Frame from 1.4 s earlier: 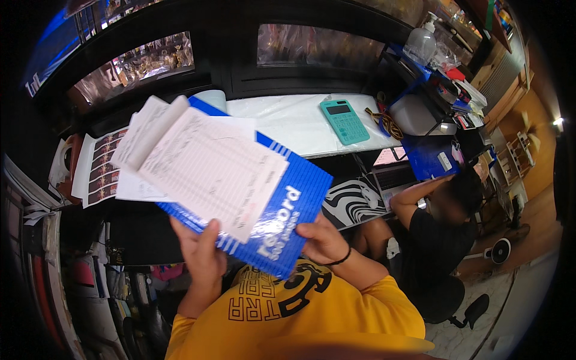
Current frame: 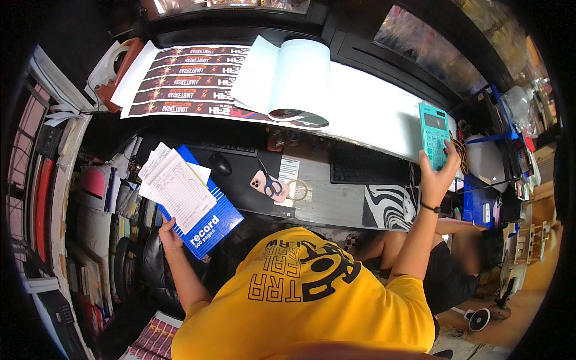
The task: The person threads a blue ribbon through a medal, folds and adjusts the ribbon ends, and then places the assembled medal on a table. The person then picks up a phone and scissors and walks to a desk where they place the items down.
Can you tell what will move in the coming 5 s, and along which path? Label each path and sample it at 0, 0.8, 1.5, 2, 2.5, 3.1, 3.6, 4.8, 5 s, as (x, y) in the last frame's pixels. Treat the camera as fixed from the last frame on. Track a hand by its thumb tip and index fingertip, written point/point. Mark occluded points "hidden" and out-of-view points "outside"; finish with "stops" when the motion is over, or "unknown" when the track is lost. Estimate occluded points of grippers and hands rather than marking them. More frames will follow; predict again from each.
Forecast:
blue record book: (196, 205) (164, 172) (154, 201) (254, 153) (420, 158) (412, 154) (408, 151) (430, 159) (439, 161)
teal calculator: (435, 135) (433, 169) (437, 175) (453, 180) (468, 201) (455, 157) (456, 151) stops
white receipt pad: (181, 189) (148, 143) (134, 173) (257, 115) (420, 129) stops
loose white paper slips: (165, 171) (145, 106) (113, 124) (248, 57) (421, 90) (417, 95) (417, 96) (420, 96) (421, 92)
left hand: (173, 220)/(170, 204) (123, 182)/(143, 163) (109, 227)/(121, 192) (196, 166)/(209, 119) (400, 133)/(395, 113) (396, 127)/(384, 110) (392, 125)/(373, 106) (388, 110)/(374, 81) (394, 84)/(392, 64)
right hand: (425, 154)/(446, 143) (421, 192)/(443, 181) (423, 196)/(443, 184) (438, 199)/(458, 188) (449, 218)/(466, 214) (444, 166)/(455, 167) (454, 166)/(457, 165) (426, 193)/(424, 185) (423, 197)/(434, 199)

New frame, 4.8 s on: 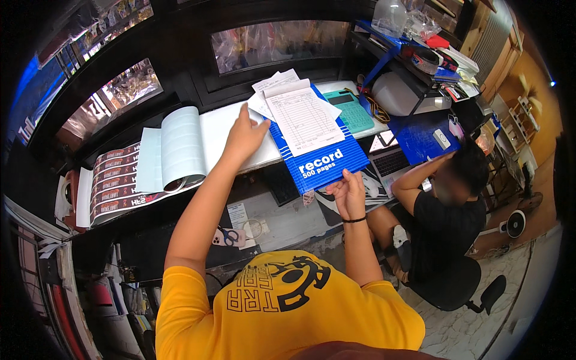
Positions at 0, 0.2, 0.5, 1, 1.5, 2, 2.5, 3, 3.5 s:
blue record book: (315, 142) (314, 140) (299, 157) stops
white receipt pad: (303, 117) (304, 117) (309, 119) (343, 111) (363, 124) (316, 109) (312, 109) (310, 109) (317, 125)
loose white paper slips: (281, 92) (282, 87) (286, 84) (287, 111) (298, 111) (287, 110) (302, 104) (299, 103) (306, 118)
left hand: (266, 123)/(245, 106) (263, 96)/(252, 80) (285, 99)/(279, 88) (334, 71)/(330, 48) (271, 106)/(254, 92) (284, 91)/(283, 82) (291, 86)/(287, 77) (289, 90)/(289, 88) (262, 101)/(247, 95)
right hand: (346, 169)/(343, 163) (349, 174)/(365, 168) (368, 172)/(387, 162) (364, 102)/(363, 93) (377, 109)/(371, 99) (328, 94)/(328, 93) (326, 94)/(338, 81) (319, 94)/(320, 90) (319, 109)/(330, 93)

